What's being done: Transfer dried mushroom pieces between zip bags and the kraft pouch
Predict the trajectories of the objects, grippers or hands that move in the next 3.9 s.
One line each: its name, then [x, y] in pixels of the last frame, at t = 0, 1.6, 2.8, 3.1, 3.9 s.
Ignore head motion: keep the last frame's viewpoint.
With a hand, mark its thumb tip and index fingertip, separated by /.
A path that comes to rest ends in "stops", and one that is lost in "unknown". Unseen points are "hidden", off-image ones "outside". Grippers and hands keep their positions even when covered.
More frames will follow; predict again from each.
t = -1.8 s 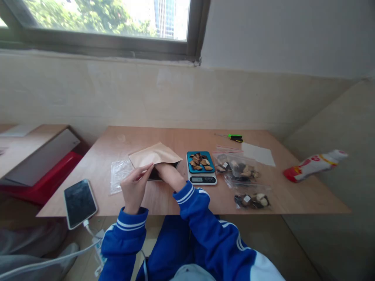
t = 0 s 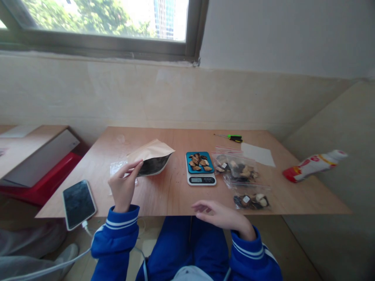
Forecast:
left hand: [142, 165]/[140, 161] [149, 174]/[149, 169] [153, 163]/[152, 160] stops
right hand: [197, 214]/[191, 209] [152, 169]/[143, 168] [212, 150]/[214, 151] [205, 152]/[204, 152] [216, 177]/[215, 174]

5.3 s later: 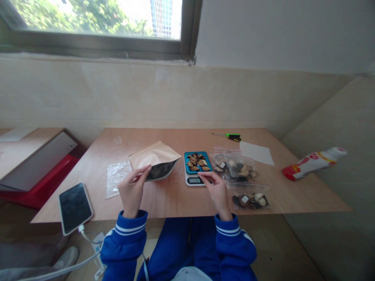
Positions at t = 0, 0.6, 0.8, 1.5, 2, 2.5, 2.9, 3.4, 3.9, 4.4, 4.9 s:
clear zip bag with red seal: [117, 178] [117, 178] [117, 178] [117, 178] [120, 177] [121, 174] [168, 168] [176, 189] [164, 175] [173, 181] [180, 178]
filled zip bag of mushrooms: [241, 169] [241, 169] [241, 169] [250, 170] [250, 173] stops
left hand: [150, 170]/[149, 166] [150, 171]/[148, 167] [148, 171]/[146, 167] [157, 177]/[158, 175] [130, 184]/[127, 176] [129, 180]/[128, 180] [165, 190]/[165, 185] [173, 197]/[172, 190] [161, 184]/[160, 188] [165, 180]/[163, 183] [169, 175]/[168, 182]
right hand: [200, 175]/[198, 174] [162, 172]/[154, 172] [190, 168]/[182, 165] [219, 160]/[217, 155] [207, 172]/[205, 163] [219, 177]/[214, 170] [176, 178]/[172, 174] [174, 190]/[175, 191] [201, 172]/[201, 166] [193, 167]/[193, 155] [198, 160]/[195, 157]

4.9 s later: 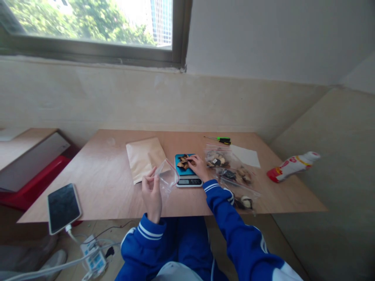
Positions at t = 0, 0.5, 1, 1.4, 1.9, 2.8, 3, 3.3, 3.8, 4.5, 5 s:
clear zip bag with red seal: [166, 178] [171, 176] [173, 175] [168, 174] [168, 176] [173, 174] [173, 174] [173, 175] [165, 175] stops
left hand: [157, 176]/[155, 182] [162, 173]/[161, 179] [166, 172]/[166, 176] [160, 173]/[160, 176] [159, 175]/[159, 179] [165, 169]/[165, 172] [165, 169]/[165, 172] [165, 169]/[166, 172] [156, 171]/[156, 175] [158, 175]/[159, 178] [156, 175]/[157, 179]
right hand: [189, 162]/[186, 160] [195, 155]/[194, 154] [170, 164]/[170, 166] [183, 156]/[182, 151] [187, 164]/[185, 158] [193, 156]/[191, 153] [194, 156]/[193, 153] [186, 160]/[183, 156] [175, 209]/[172, 198] [188, 168]/[188, 158] [191, 165]/[190, 159]

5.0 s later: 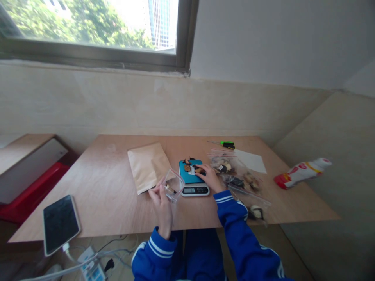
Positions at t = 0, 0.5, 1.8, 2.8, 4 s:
bunch of dried mushroom pieces: [193, 169] [175, 182] [172, 189] [173, 184] [172, 185]
right hand: [196, 172]/[195, 165] [181, 182]/[178, 171] [184, 168]/[181, 162] [192, 167]/[190, 163] [185, 163]/[185, 164]

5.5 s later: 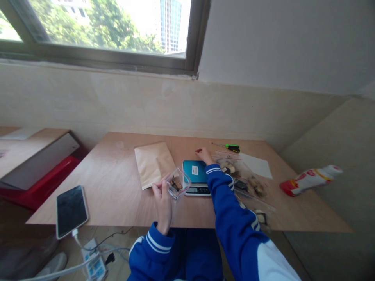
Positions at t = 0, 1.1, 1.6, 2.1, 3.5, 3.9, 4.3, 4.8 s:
clear zip bag with red seal: [178, 185] [188, 192] [182, 202] [186, 215] [189, 209] [187, 210] stops
bunch of dried mushroom pieces: [176, 186] [196, 197] [185, 208] [192, 221] [193, 212] [189, 211] stops
left hand: [165, 180]/[165, 185] [169, 189]/[178, 184] [159, 191]/[166, 193] [166, 200]/[167, 201] [174, 202]/[173, 205] [176, 204]/[175, 204] [174, 202]/[172, 201] [178, 205]/[175, 204]
right hand: [195, 152]/[195, 151] [210, 179]/[208, 181] [205, 193]/[198, 189] [217, 202]/[206, 201] [207, 197]/[203, 198] [201, 205]/[202, 196] [200, 200]/[199, 204] [192, 201]/[189, 206]

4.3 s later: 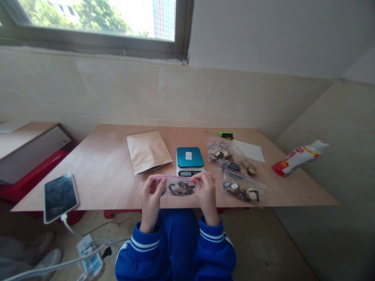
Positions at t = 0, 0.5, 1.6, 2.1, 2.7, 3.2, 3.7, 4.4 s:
clear zip bag with red seal: [179, 187] [177, 187] [179, 188] [179, 192] [174, 189] [172, 191] [176, 187] [237, 157]
bunch of dried mushroom pieces: [182, 188] [179, 188] [180, 190] [180, 193] [176, 191] [173, 193] [176, 188] [236, 161]
left hand: [165, 179]/[164, 179] [169, 181]/[167, 182] [173, 183]/[173, 183] [173, 186]/[174, 184] [160, 183]/[160, 183] [152, 181]/[151, 183] [151, 178]/[151, 183] [158, 172]/[160, 167]
right hand: [192, 176]/[192, 182] [184, 178]/[181, 183] [185, 178]/[182, 183] [179, 180]/[177, 188] [179, 182]/[177, 185] [183, 185]/[180, 189] [198, 181]/[192, 185] [253, 145]/[253, 149]

